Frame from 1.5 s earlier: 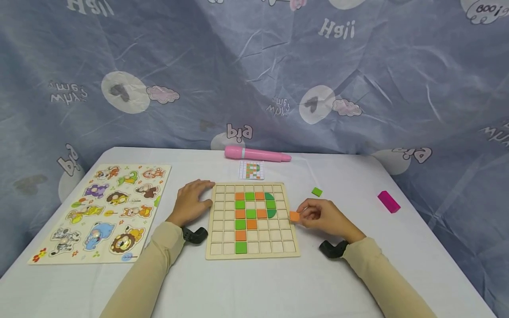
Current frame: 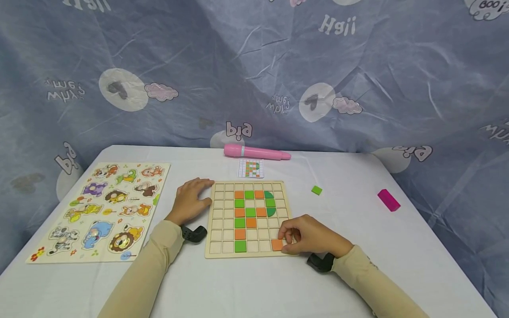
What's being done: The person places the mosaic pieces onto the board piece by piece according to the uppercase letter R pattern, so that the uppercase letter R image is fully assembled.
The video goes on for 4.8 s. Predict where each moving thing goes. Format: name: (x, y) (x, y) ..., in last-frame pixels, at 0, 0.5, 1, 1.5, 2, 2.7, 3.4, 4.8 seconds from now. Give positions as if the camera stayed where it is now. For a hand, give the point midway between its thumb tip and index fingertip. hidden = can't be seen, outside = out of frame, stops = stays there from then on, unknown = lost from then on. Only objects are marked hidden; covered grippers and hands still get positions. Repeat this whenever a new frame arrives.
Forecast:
green square mosaic tile: (317, 190) (317, 190) (317, 190) (317, 190) (317, 190) (317, 190) (310, 194) (273, 221)
right hand: (288, 248) (287, 246) (300, 217) (325, 193) (331, 189) (326, 193) (319, 196) (283, 222)

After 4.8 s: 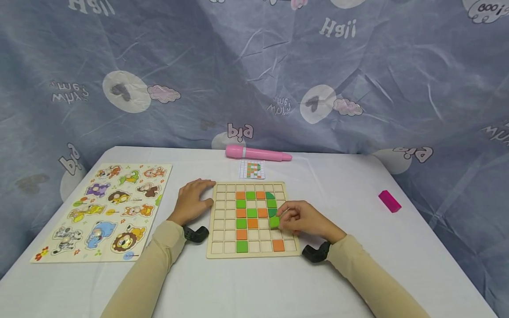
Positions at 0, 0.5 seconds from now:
green square mosaic tile: (274, 222) (268, 232)
right hand: (285, 223) (278, 233)

